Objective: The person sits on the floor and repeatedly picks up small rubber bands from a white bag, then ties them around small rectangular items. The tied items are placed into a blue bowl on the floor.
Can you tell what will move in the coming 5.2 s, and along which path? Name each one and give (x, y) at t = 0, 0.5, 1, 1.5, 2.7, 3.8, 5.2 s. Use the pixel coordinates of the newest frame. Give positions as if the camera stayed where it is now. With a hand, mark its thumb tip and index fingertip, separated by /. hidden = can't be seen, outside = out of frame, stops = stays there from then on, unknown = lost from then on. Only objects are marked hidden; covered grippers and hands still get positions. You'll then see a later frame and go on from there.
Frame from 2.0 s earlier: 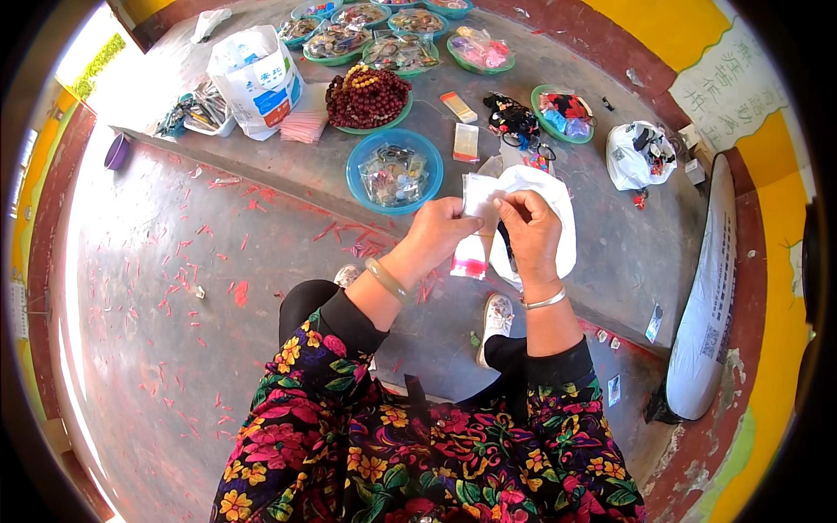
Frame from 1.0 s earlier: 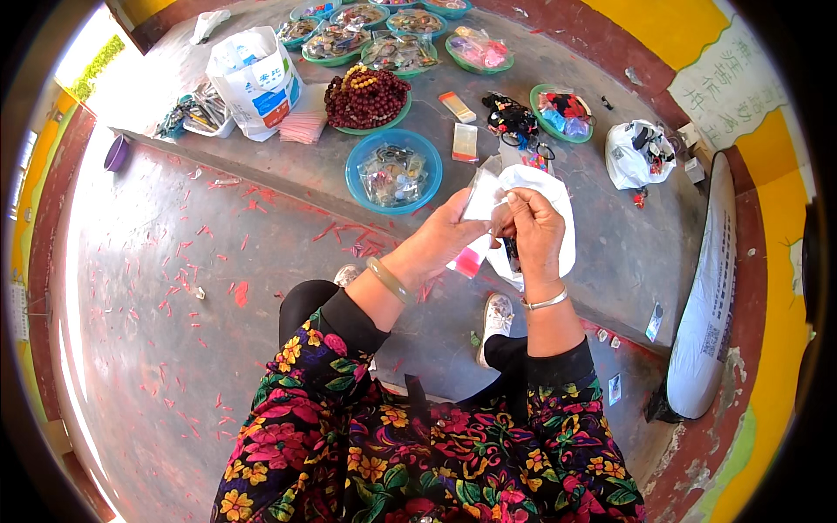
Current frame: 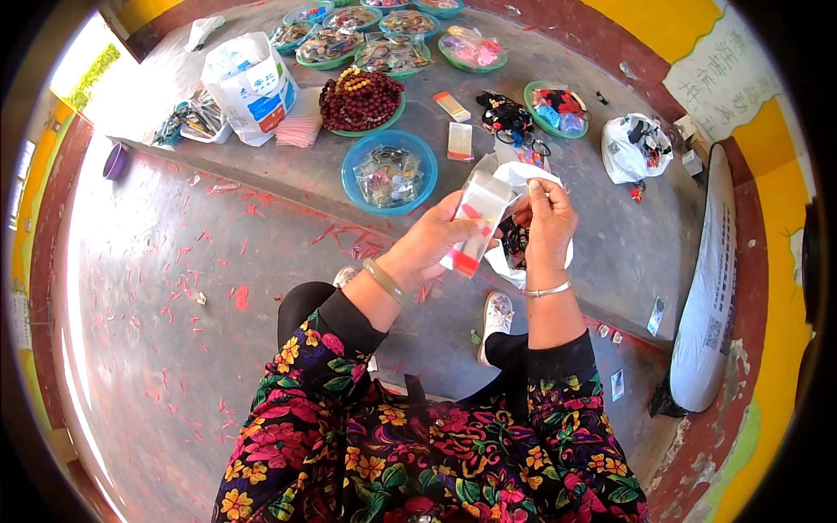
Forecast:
stack of small clear bags with red strips: (476, 224) (453, 220) (457, 232) (457, 187) stops
single small clear bag with red strip: (505, 201) (534, 188) (537, 195) (501, 206) (483, 198) (482, 194) (485, 191)
left hand: (485, 223)/(491, 201) (458, 221)/(463, 201) (457, 240)/(458, 227) (463, 188)/(481, 198) (466, 200)/(475, 203) (461, 194)/(473, 193) (464, 200)/(471, 194)
right hand: (534, 183)/(525, 184) (575, 186)/(568, 185) (571, 187)/(563, 188) (549, 189)/(540, 188) (492, 212)/(487, 208) (491, 214)/(487, 212) (487, 212)/(493, 213)

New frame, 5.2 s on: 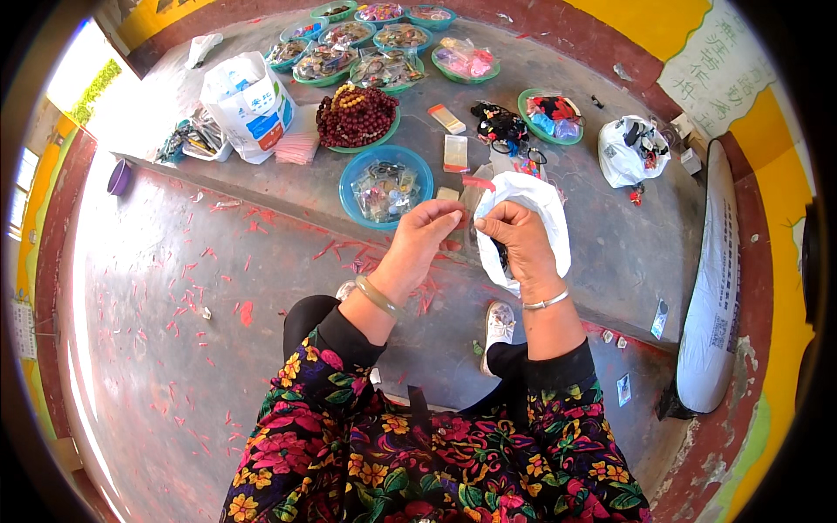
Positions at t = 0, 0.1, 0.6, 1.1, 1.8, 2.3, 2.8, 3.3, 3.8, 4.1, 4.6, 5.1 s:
single small clear bag with red strip: (475, 203) (478, 204) (477, 214) (471, 213) (469, 218) (472, 226) (469, 234) (468, 235) (467, 241) stops
left hand: (454, 213)/(462, 206) (456, 214)/(466, 204) (463, 226)/(469, 227) (461, 224)/(463, 227) (460, 228)/(460, 231) (463, 235)/(454, 237) (466, 240)/(458, 239) (468, 252)/(467, 247) (470, 254)/(468, 245) (465, 256)/(465, 244) (469, 251)/(467, 242) (473, 257)/(470, 242)
right hand: (478, 224)/(484, 225) (481, 226)/(488, 224) (481, 234)/(485, 230) (481, 228)/(481, 223) (493, 220)/(496, 206) (484, 231)/(488, 224) (480, 240)/(481, 234) (479, 238)/(478, 234) (474, 246)/(473, 240) (473, 240)/(474, 239) (475, 248)/(471, 241) (476, 250)/(473, 247)

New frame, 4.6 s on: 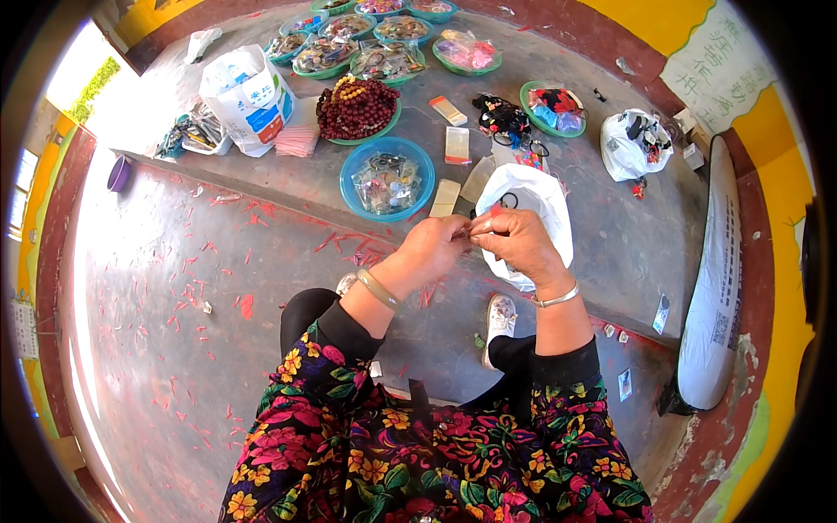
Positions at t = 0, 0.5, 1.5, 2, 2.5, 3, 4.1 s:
single small clear bag with red strip: (467, 233) (468, 234) (478, 212) (447, 219) (444, 215) (450, 215) (457, 218)
left hand: (471, 243)/(469, 234) (474, 249)/(471, 234) (471, 214)/(464, 204) (448, 213)/(456, 208) (439, 208)/(451, 204) (447, 211)/(457, 211) (453, 213)/(464, 209)
right hand: (477, 240)/(473, 233) (478, 242)/(474, 239) (489, 215)/(497, 203) (454, 240)/(451, 216) (541, 187)/(540, 179) (521, 245)/(519, 242) (541, 209)/(542, 209)

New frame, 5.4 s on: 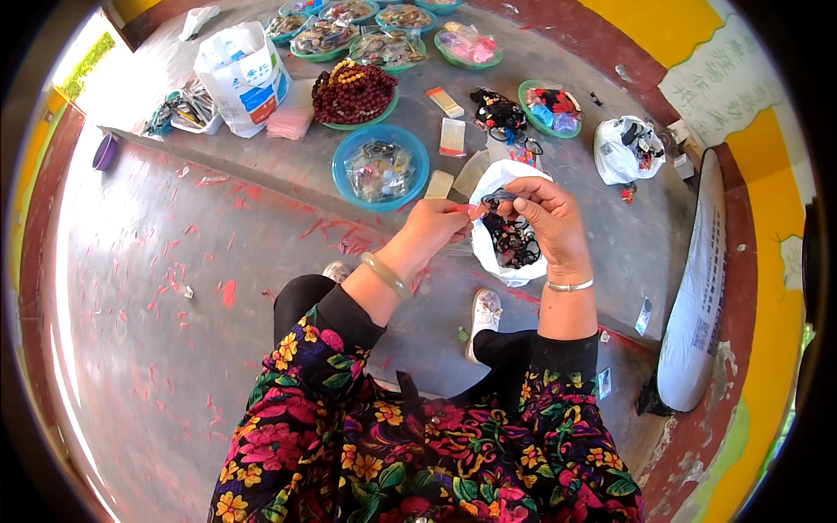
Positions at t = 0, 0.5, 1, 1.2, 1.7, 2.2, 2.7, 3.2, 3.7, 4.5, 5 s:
single small clear bag with red strip: (469, 214) (470, 220) (474, 220) (475, 219) (483, 226) (482, 225) (470, 220) stops
black hair tie with ornament: (497, 199) (488, 204) (492, 205) (493, 205) (494, 204) (494, 204) (507, 197) (492, 209) (494, 214) (488, 210) (486, 215)
left hand: (471, 214)/(477, 219) (473, 221)/(475, 226) (472, 223)/(477, 223) (473, 222)/(480, 220) (479, 229)/(492, 226) (482, 228)/(494, 226) (470, 222)/(477, 223) (469, 220)/(475, 223) (478, 229)/(483, 230) (478, 224)/(484, 215) (481, 224)/(486, 211)
right hand: (518, 200)/(509, 190) (500, 206)/(496, 195) (492, 213)/(488, 191) (491, 213)/(485, 198) (504, 200)/(497, 194) (505, 202)/(497, 193) (513, 200)/(512, 181) (487, 213)/(485, 193) (486, 220)/(484, 201) (489, 219)/(485, 195) (495, 219)/(483, 194)

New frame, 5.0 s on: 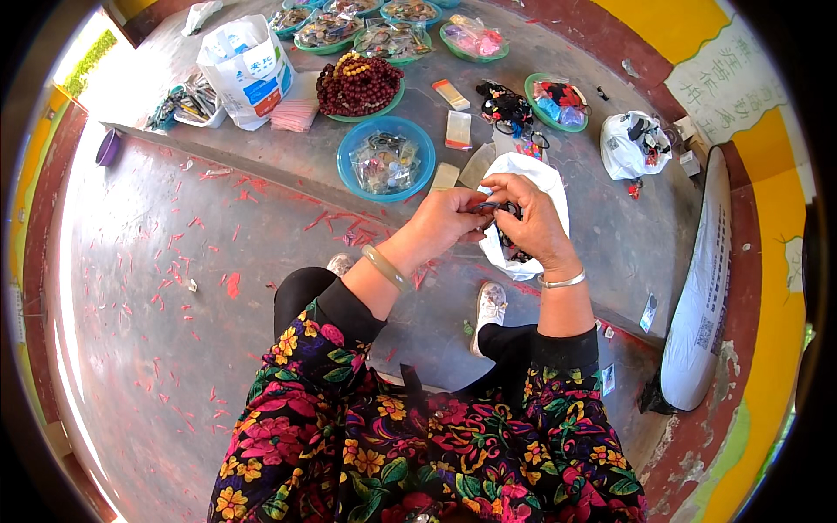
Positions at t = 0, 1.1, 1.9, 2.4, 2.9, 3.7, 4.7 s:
black hair tie with ornament: (493, 208) (483, 223) (480, 225) (480, 223) (475, 217) (475, 225) (480, 228)
left hand: (488, 216)/(493, 204) (478, 204)/(491, 215) (476, 202)/(492, 212) (475, 204)/(489, 211) (467, 191)/(482, 193) (473, 197)/(488, 202) (482, 200)/(492, 185)
right hand: (502, 212)/(490, 186) (498, 228)/(474, 191) (501, 225)/(477, 191) (492, 232)/(467, 191) (500, 215)/(495, 199) (486, 225)/(481, 209) (488, 198)/(495, 189)

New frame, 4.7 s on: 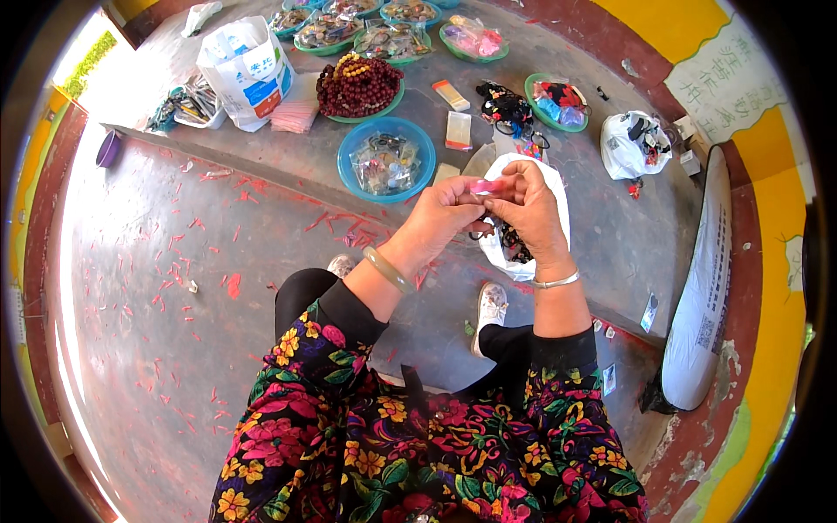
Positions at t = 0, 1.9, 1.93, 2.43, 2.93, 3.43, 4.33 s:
single small clear bag with red strip: (484, 203) (465, 189) (464, 189) (448, 174) (452, 183) (453, 177) (469, 195)
black hair tie with ornament: (480, 229) (469, 199) (468, 199) (458, 199) (462, 213) (471, 206) (472, 208)
left hand: (482, 201)/(492, 186) (460, 179)/(470, 179) (458, 178)/(469, 178) (435, 163)/(446, 161) (440, 167)/(450, 165) (443, 167)/(455, 164) (461, 197)/(472, 181)
right hand: (488, 198)/(495, 189) (484, 191)/(481, 187) (484, 191)/(481, 187) (462, 210)/(456, 205) (461, 216)/(456, 212) (478, 201)/(475, 199) (476, 191)/(478, 183)

